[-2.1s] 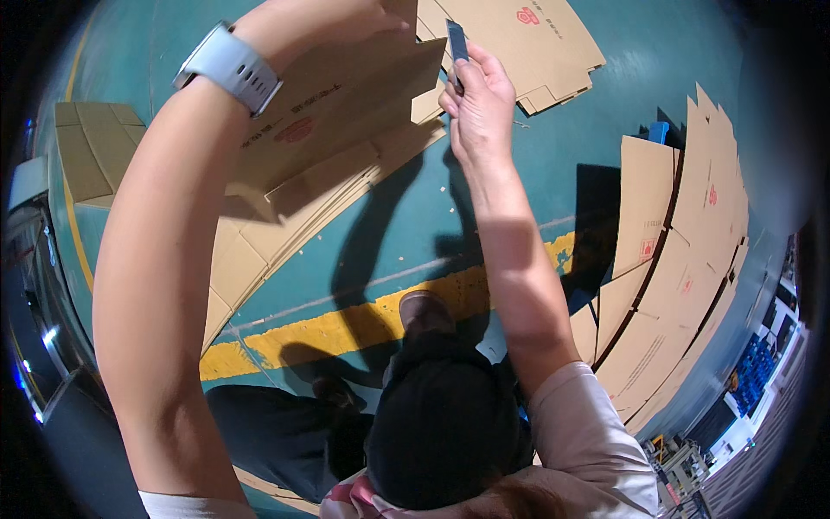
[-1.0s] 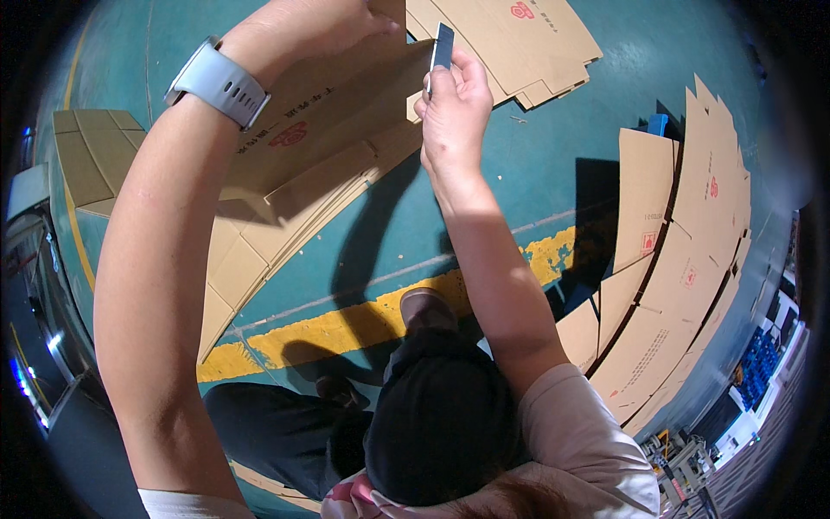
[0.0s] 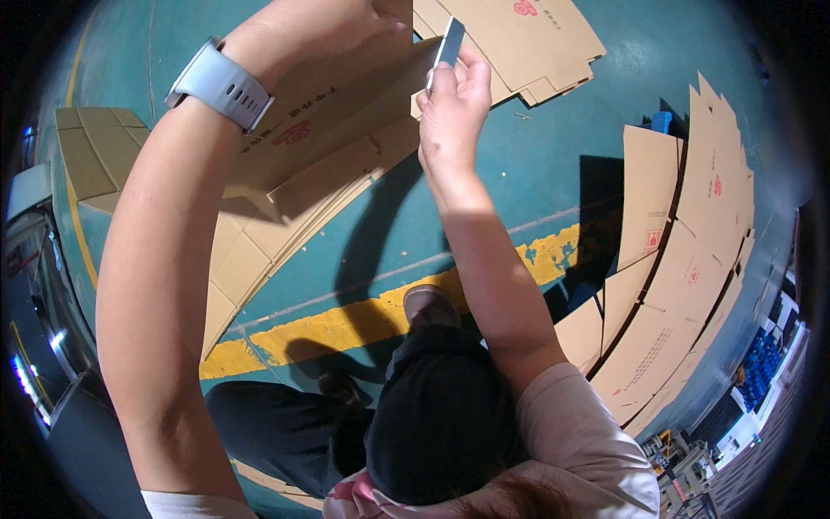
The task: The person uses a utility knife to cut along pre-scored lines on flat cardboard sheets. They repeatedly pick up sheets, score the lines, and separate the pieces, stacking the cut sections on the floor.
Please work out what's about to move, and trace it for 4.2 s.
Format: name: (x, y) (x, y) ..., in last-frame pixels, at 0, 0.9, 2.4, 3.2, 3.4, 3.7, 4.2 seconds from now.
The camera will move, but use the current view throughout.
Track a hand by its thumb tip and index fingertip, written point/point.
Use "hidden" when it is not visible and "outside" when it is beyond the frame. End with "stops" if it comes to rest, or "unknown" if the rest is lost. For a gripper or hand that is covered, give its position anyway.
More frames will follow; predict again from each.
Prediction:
utility knife blade: (447, 49) (446, 48) (440, 56) (431, 69) (428, 68) (435, 54) (425, 64)
left hand: (392, 20)/(373, 19) (402, 23)/(386, 21) (404, 27)/(383, 25) (410, 28)/(387, 26) (403, 28)/(379, 26) (402, 30)/(378, 28) (405, 32)/(390, 31)
right hand: (440, 64)/(447, 48) (434, 63)/(449, 47) (432, 71)/(441, 54) (417, 92)/(430, 68) (418, 92)/(425, 70) (426, 73)/(433, 56) (412, 81)/(424, 59)

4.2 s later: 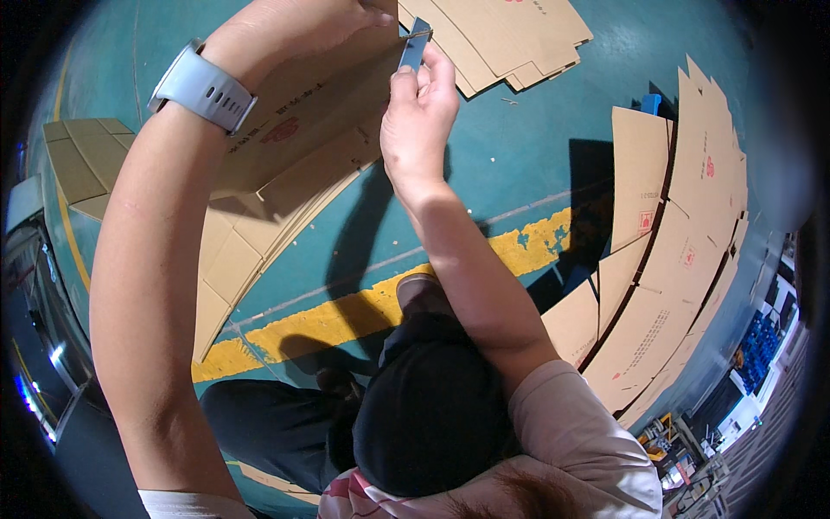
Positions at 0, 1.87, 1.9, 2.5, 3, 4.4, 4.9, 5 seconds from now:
utility knife blade: (414, 49) (412, 249) (412, 249) (412, 249) (412, 249) (412, 249) (431, 255) (429, 256)
cardboard sheet with red logo: (300, 119) (310, 117) (307, 118) (309, 115) (278, 107) (491, 3) stops
plain slotted cardboard sheet: (258, 230) (258, 230) (258, 230) (258, 230) (258, 230) (258, 230) (197, 178) (188, 184)
left hand: (395, 16)/(380, 15) (377, 32)/(364, 20) (381, 32)/(370, 19) (384, 33)/(369, 18) (148, 146)/(140, 136) (223, 175)/(190, 128) (214, 177)/(182, 136) (208, 177)/(178, 147)
right hand: (401, 67)/(413, 46) (414, 61)/(419, 38) (416, 52)/(415, 36) (480, 17)/(483, 17) (399, 82)/(386, 75) (419, 245)/(430, 224) (444, 264)/(446, 246) (442, 265)/(442, 247)

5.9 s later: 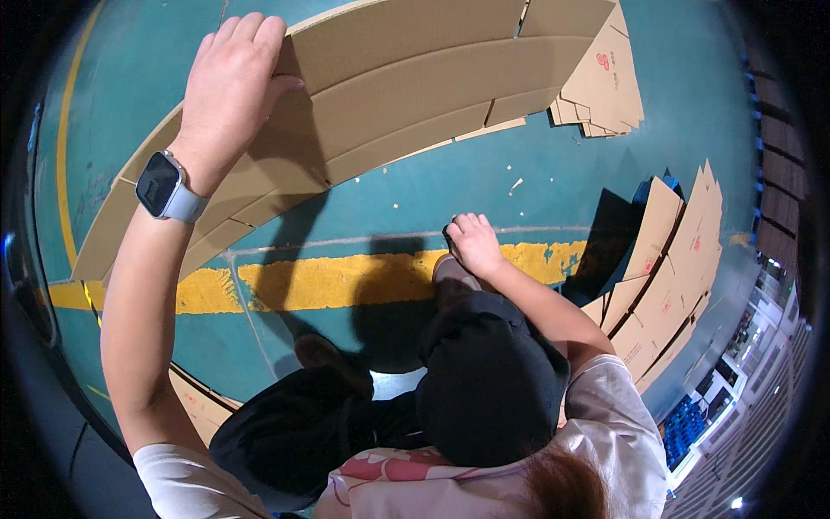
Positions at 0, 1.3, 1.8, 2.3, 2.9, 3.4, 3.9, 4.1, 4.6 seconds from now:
utility knife blade: (450, 236) (532, 90) (511, 83) (521, 100) (510, 93) (521, 97) (517, 99) (517, 99) (478, 165)
plain slotted cardboard sheet: (344, 101) (430, 98) (413, 110) (410, 116) stops
left hand: (284, 73)/(272, 41) (492, 30)/(484, 16) (506, 35)/(499, 29) (517, 37)/(508, 34) (514, 36)/(505, 34) (525, 41)/(515, 39) (528, 39)/(517, 43) (528, 38)/(518, 42) (528, 53)/(519, 49)
right hand: (456, 241)/(455, 234) (514, 122)/(521, 87) (501, 113)/(506, 77) (520, 131)/(517, 94) (509, 124)/(510, 87) (518, 122)/(523, 82) (525, 133)/(520, 93) (522, 142)/(522, 103) (490, 177)/(496, 160)

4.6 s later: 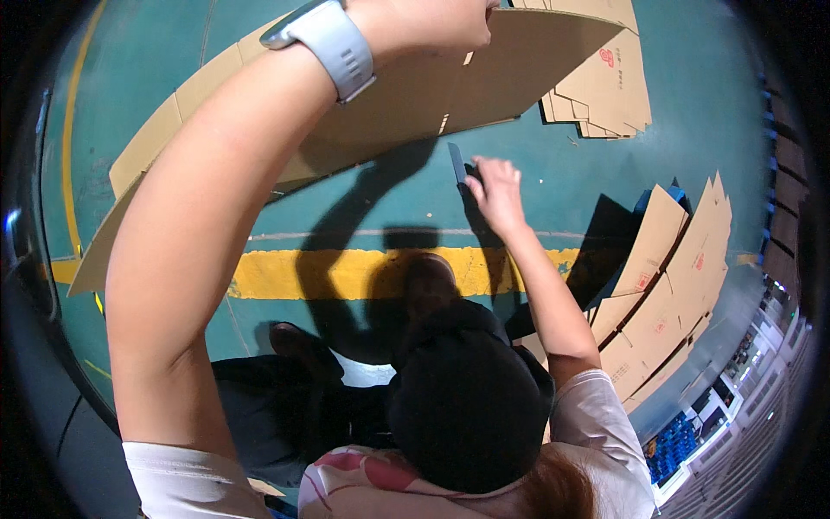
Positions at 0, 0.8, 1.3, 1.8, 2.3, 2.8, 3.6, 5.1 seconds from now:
utility knife blade: (458, 163) (458, 163) (458, 163) (458, 163) (443, 166) (330, 86) (283, 58) (351, 112)
plain slotted cardboard sheet: (370, 114) (386, 106) (383, 123) (351, 118) (325, 102) (254, 67) (241, 80) (251, 78)
left hand: (483, 35)/(477, 33) (502, 69)/(487, 67) (520, 67)/(492, 65) (458, 70)/(414, 62) (165, 183)/(157, 171) (282, 4)/(268, 1) outside (287, 0)/outside
right hand: (469, 175)/(476, 157) (474, 88)/(468, 104) (468, 89)/(467, 94) (451, 176)/(463, 184) (455, 186)/(461, 184) (344, 130)/(345, 96) (300, 85)/(297, 60) (371, 138)/(369, 115)

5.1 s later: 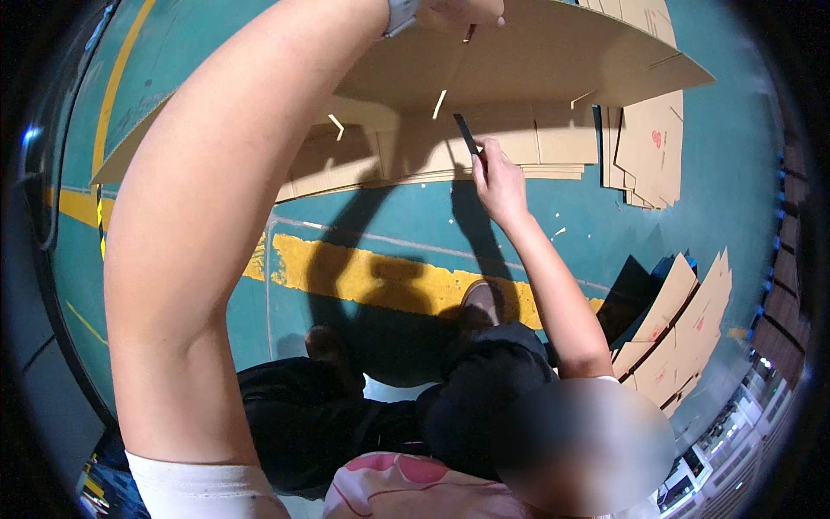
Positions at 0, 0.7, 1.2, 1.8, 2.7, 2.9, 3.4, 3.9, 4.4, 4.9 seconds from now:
utility knife blade: (467, 136) (466, 150) (466, 150) (466, 149) (465, 148) (463, 148) (339, 123) (305, 124) (297, 129) (288, 125)
plain slotted cardboard sheet: (415, 71) (421, 73) (414, 72) (400, 76) (381, 70) (364, 80) (312, 105) (288, 125) stops
left hand: (484, 21)/(464, 12) (505, 35)/(477, 47) (518, 40)/(477, 46) (483, 14)/(452, 20) (268, 86)/(276, 62) (274, 79)/(283, 65) (287, 61)/(275, 72) (282, 68)/(281, 68) (290, 64)/(291, 60) (286, 67)/(286, 65)
right hand: (472, 165)/(476, 143) (466, 77)/(472, 67) (463, 54)/(454, 67) (442, 56)/(447, 57) (469, 168)/(479, 161) (469, 166)/(477, 165) (368, 162)/(352, 119) (325, 154)/(326, 122) (321, 152)/(322, 124) (330, 139)/(324, 115)

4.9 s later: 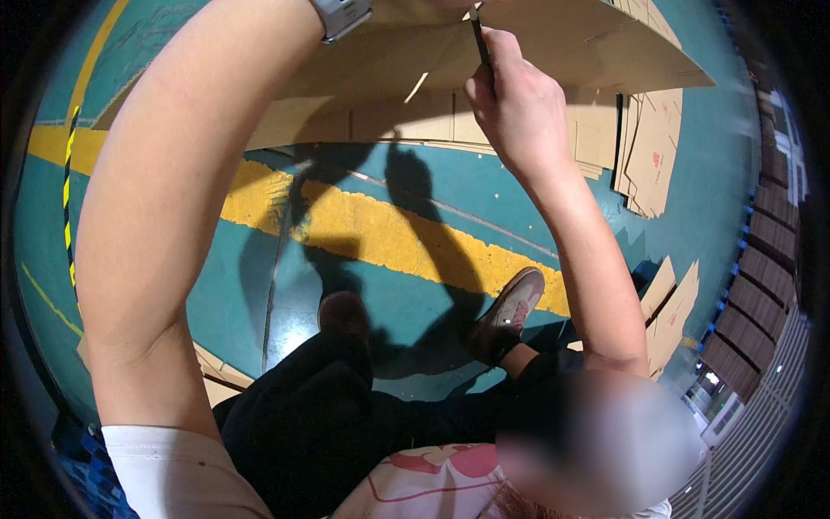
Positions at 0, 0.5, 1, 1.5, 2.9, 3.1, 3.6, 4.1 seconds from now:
utility knife blade: (481, 44) (478, 57) (479, 65) (476, 66) (471, 133) (468, 138) (451, 170) (451, 170)
plain slotted cardboard sheet: (451, 49) (451, 52) (453, 53) (454, 54) (472, 53) (471, 54) (447, 57) (453, 57)
left hand: outside outside (500, 1)/outside (499, 2)/outside (499, 2)/outside (492, 9)/(473, 2) (506, 15)/(478, 20) (506, 16)/(490, 26)
right hand: (477, 78)/(489, 54) (470, 88)/(483, 64) (473, 96)/(483, 65) (470, 95)/(478, 67) (468, 146)/(478, 130) (460, 111)/(471, 101) (467, 41)/(462, 43) (470, 28)/(466, 41)

